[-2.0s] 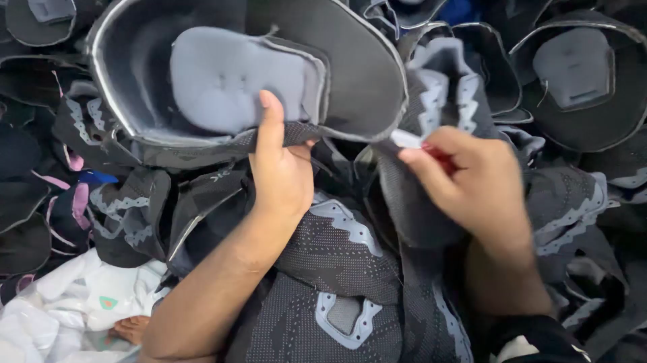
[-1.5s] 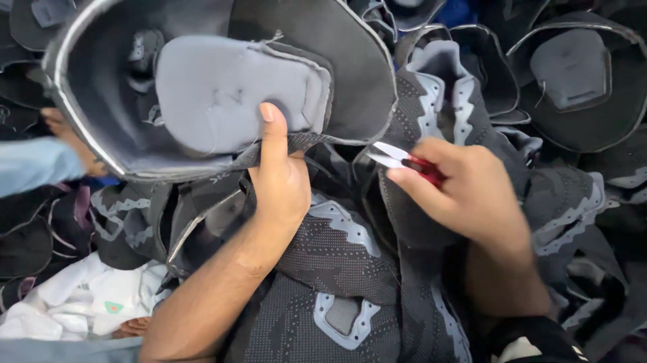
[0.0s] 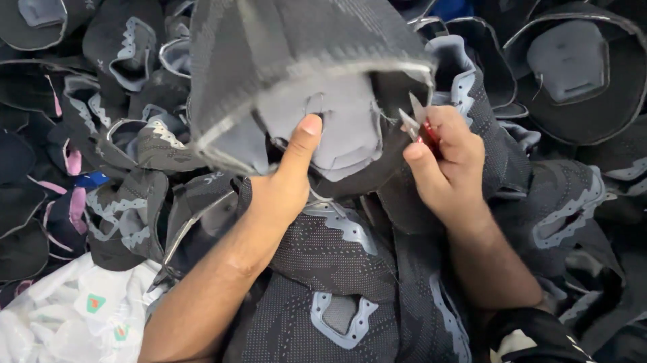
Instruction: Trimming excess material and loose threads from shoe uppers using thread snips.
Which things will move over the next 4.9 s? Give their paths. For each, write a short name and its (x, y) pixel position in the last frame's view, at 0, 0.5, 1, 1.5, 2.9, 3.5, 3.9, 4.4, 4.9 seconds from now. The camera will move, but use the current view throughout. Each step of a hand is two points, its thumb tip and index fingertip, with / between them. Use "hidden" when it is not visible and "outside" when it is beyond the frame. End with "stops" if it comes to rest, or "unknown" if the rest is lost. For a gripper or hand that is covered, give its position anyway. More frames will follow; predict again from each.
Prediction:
dark gray knit shoe upper: (313, 91) (337, 85) (290, 84) (299, 81) (366, 79) (376, 81) (365, 81) (410, 112) (367, 85)
red thread snips: (423, 129) (416, 136) (385, 143) (377, 152) (404, 141) (413, 144) (421, 141) (415, 144) (408, 146)
left hand: (315, 122)/(309, 95) (332, 128)/(324, 99) (295, 106)/(286, 74) (310, 112)/(299, 84) (330, 139)/(339, 121) (339, 141)/(343, 119) (335, 137)/(340, 121) (363, 180)/(366, 161) (335, 143)/(338, 126)
right hand: (408, 141)/(415, 134) (396, 142)/(415, 133) (371, 152)/(388, 143) (361, 166)/(381, 156) (382, 150)/(406, 142) (395, 154)/(412, 146) (398, 146)/(418, 137) (386, 169)/(424, 133) (386, 158)/(407, 150)

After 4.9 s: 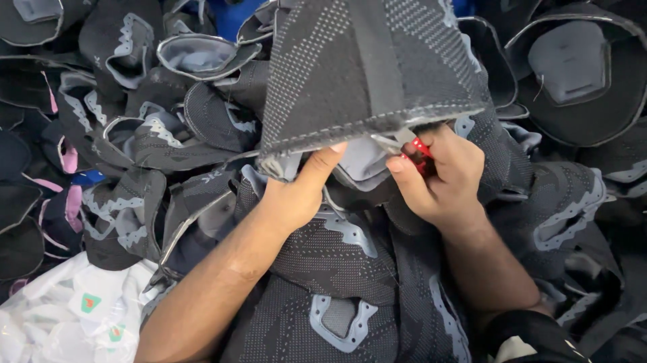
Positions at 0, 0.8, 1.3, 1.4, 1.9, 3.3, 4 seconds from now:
dark gray knit shoe upper: (372, 86) (382, 85) (394, 92) (384, 87) (388, 86) (390, 85) (366, 84)
red thread snips: (412, 148) (426, 140) (455, 129) (461, 127) hidden (509, 122) (481, 108)
left hand: (339, 144)/(341, 126) (355, 155)/(359, 128) (356, 158)/(360, 133) (353, 152)/(359, 129) (352, 149)/(354, 125) (351, 149)/(354, 116) (364, 142)/(361, 123)
right hand: (389, 160)/(410, 152) (407, 150)/(423, 154) (416, 151)/(421, 155) (460, 152)/(447, 149) (470, 153)/(444, 123) (461, 115)/(466, 75) (517, 119)/(452, 118)

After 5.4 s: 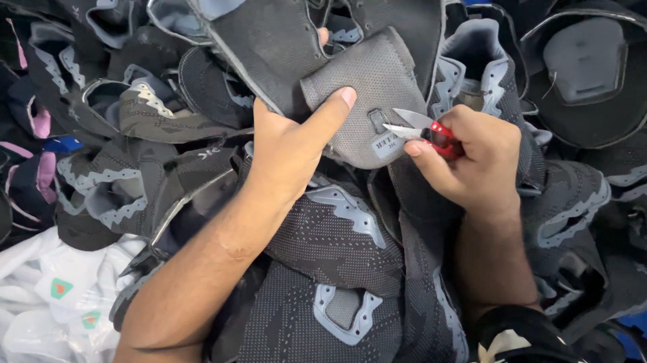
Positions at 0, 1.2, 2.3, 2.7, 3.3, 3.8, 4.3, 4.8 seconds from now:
dark gray knit shoe upper: (339, 66) (309, 62) (341, 54) (360, 63) (392, 70) (366, 61) (394, 65) (348, 56)
red thread snips: (430, 134) (419, 130) (429, 134) (413, 134) (417, 145) (439, 153) (403, 189) (412, 136)
left hand: (346, 97)/(323, 38) (358, 114)/(324, 63) (350, 109)/(333, 66) (343, 108)/(328, 59) (351, 131)/(350, 71) (338, 124)/(317, 54) (341, 133)/(331, 30) (322, 109)/(282, 35)
right hand: (407, 145)/(442, 139) (398, 142)/(426, 140) (404, 144)/(441, 121) (391, 145)/(429, 134) (394, 159)/(432, 148) (400, 169)/(443, 143) (382, 190)/(379, 190) (393, 147)/(419, 137)

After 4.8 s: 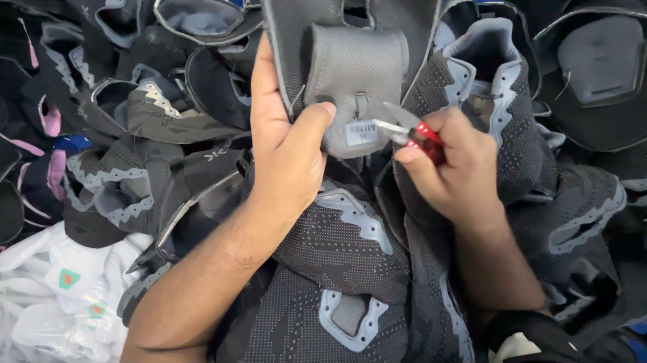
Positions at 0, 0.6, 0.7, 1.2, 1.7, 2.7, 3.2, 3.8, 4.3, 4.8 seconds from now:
dark gray knit shoe upper: (352, 55) (341, 55) (340, 53) (334, 53) (362, 53) (432, 66) (441, 69) (386, 77) (283, 66) (290, 70)
red thread snips: (417, 136) (381, 141) (414, 135) (403, 148) (395, 146) (532, 117) (548, 129) (523, 117) (446, 127) (432, 131)
left hand: (326, 109)/(285, 35) (325, 126)/(254, 42) (325, 124)/(259, 47) (321, 121)/(257, 47) (330, 132)/(289, 43) (391, 151)/(343, 52) (345, 139)/(371, 58) (381, 157)/(385, 95) (328, 104)/(294, 61) (343, 116)/(311, 70)
right hand: (398, 147)/(424, 137) (379, 152)/(390, 156) (413, 147)/(410, 149) (388, 158)/(408, 147) (387, 156)/(400, 155) (457, 118)/(491, 72) (465, 115)/(495, 107) (465, 120)/(476, 140) (417, 131)/(450, 123) (409, 140)/(437, 125)

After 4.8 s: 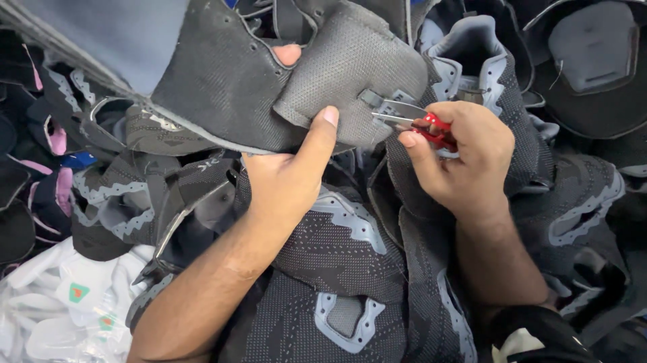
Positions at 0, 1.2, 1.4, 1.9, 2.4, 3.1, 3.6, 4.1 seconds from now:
dark gray knit shoe upper: (273, 71) (343, 63) (348, 56) (354, 58) (360, 73) (315, 171) (311, 160) (302, 158)
red thread snips: (425, 123) (543, 92) (539, 81) (484, 107) (517, 94) (449, 144) (488, 126) (438, 110)
left hand: (331, 113)/(295, 69) (309, 119)/(331, 67) (326, 118)/(337, 83) (336, 148)/(343, 84) (290, 121)/(354, 97) (325, 122)/(328, 92) (273, 154)/(276, 132) (326, 122)/(321, 88)
right hand: (401, 133)/(429, 117) (512, 84)/(497, 109) (512, 71)/(475, 56) (444, 119)/(436, 89) (471, 103)/(472, 53) (390, 149)/(422, 123) (465, 94)/(460, 105) (404, 126)/(443, 107)

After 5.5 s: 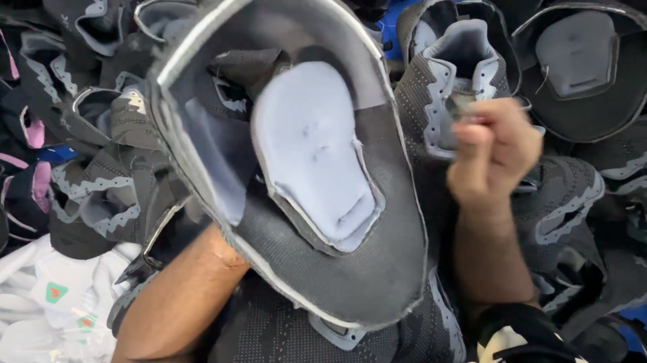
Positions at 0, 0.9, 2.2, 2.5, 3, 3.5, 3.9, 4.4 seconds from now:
dark gray knit shoe upper: (298, 161) (301, 55) (390, 86) (394, 73) (328, 58) (363, 76) (363, 75) (404, 92)
red thread snips: (465, 113) (489, 151) (499, 120) (492, 118) (424, 118) (422, 125) (457, 139) (478, 128)
left hand: (268, 125)/(255, 98) (273, 96)/(210, 45) (288, 138)/(336, 92) (348, 159)/(354, 95) (308, 101)/(299, 58) (332, 110)/(334, 87) (327, 111)/(330, 79) (371, 147)/(372, 122)
right hand: (464, 122)/(462, 118) (464, 187)/(488, 104) (460, 130)/(445, 92) (462, 112)/(461, 80) (401, 129)/(429, 111) (400, 134)/(426, 133) (444, 143)/(453, 133) (452, 132)/(478, 129)

